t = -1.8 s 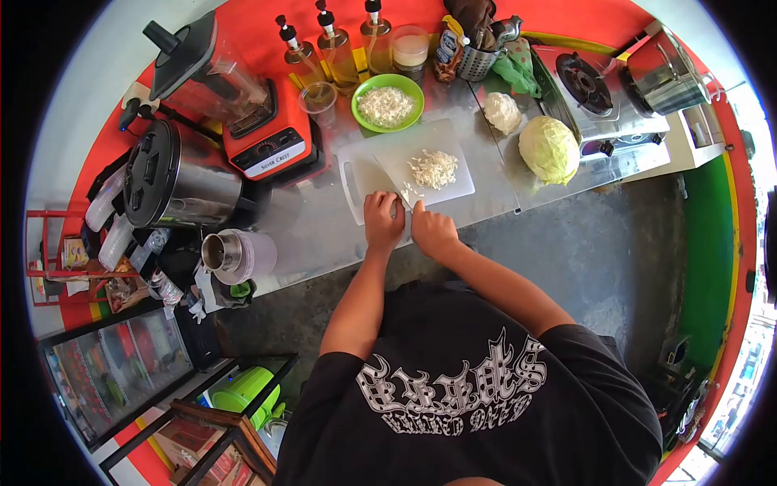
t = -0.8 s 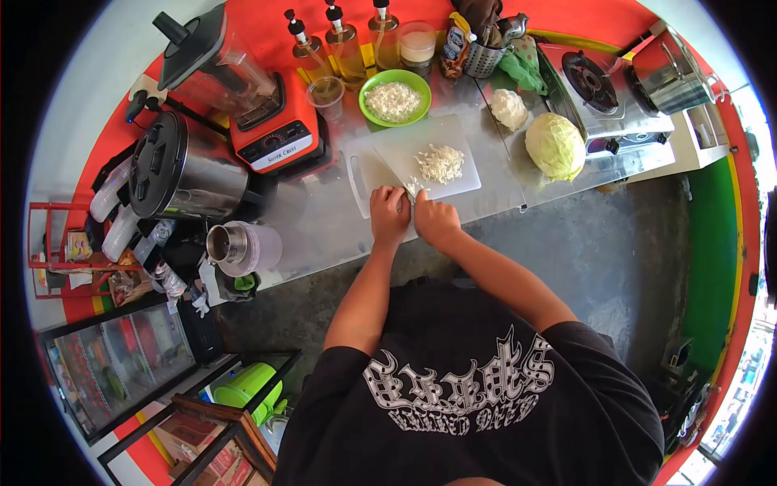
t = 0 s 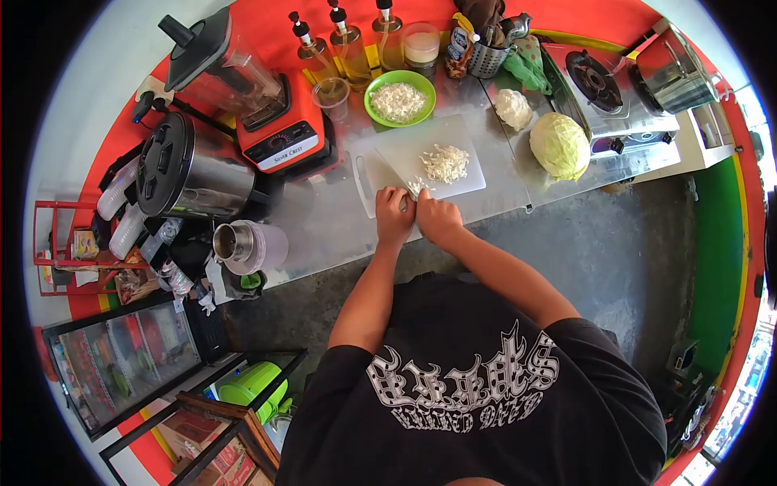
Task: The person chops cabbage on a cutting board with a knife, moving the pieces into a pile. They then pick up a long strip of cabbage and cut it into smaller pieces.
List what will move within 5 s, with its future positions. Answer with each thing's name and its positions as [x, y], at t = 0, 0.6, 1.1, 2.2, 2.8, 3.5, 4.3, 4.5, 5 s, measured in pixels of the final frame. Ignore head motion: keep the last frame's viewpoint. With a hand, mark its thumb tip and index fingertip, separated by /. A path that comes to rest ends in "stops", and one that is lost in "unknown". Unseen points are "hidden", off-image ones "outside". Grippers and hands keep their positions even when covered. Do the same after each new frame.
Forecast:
kitchen knife: [404, 183] [406, 190] [426, 173] [406, 181] [406, 184] [404, 186] [400, 182] stops
right hand: [427, 214]/[429, 203] [427, 215]/[429, 208] [443, 204]/[447, 197] [428, 208]/[430, 199] [429, 214]/[431, 205] [429, 213]/[430, 202] [422, 209]/[426, 202] stops

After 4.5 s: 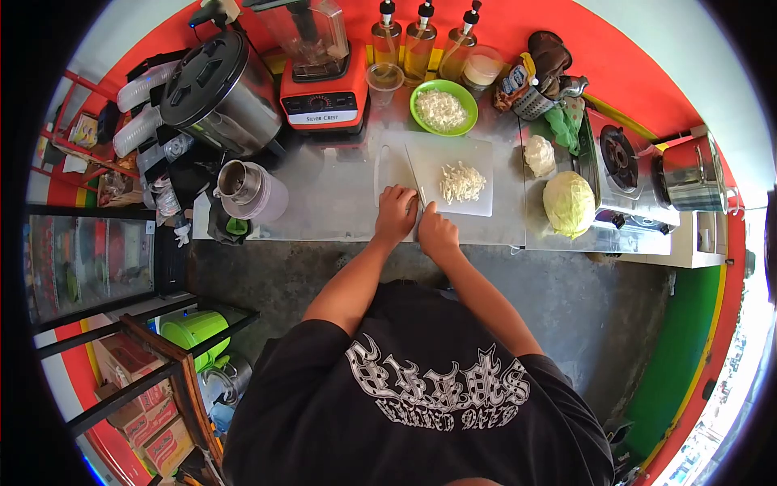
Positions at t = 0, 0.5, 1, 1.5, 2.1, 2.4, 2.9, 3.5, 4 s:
kitchen knife: [418, 186] [417, 183] [429, 186] [419, 193] [416, 192] [415, 191] [443, 184] [434, 184] [433, 185]
long cabbage strip: hidden hidden [421, 206] [417, 207] [417, 202] [417, 203] [423, 194] [426, 189] [426, 188]
right hand: [428, 220]/[434, 213] [428, 217]/[434, 212] [437, 215]/[446, 207] [433, 221]/[440, 212] [435, 219]/[439, 211] [435, 219]/[438, 212] [448, 215]/[459, 212] [441, 214]/[450, 210] [443, 215]/[448, 209]

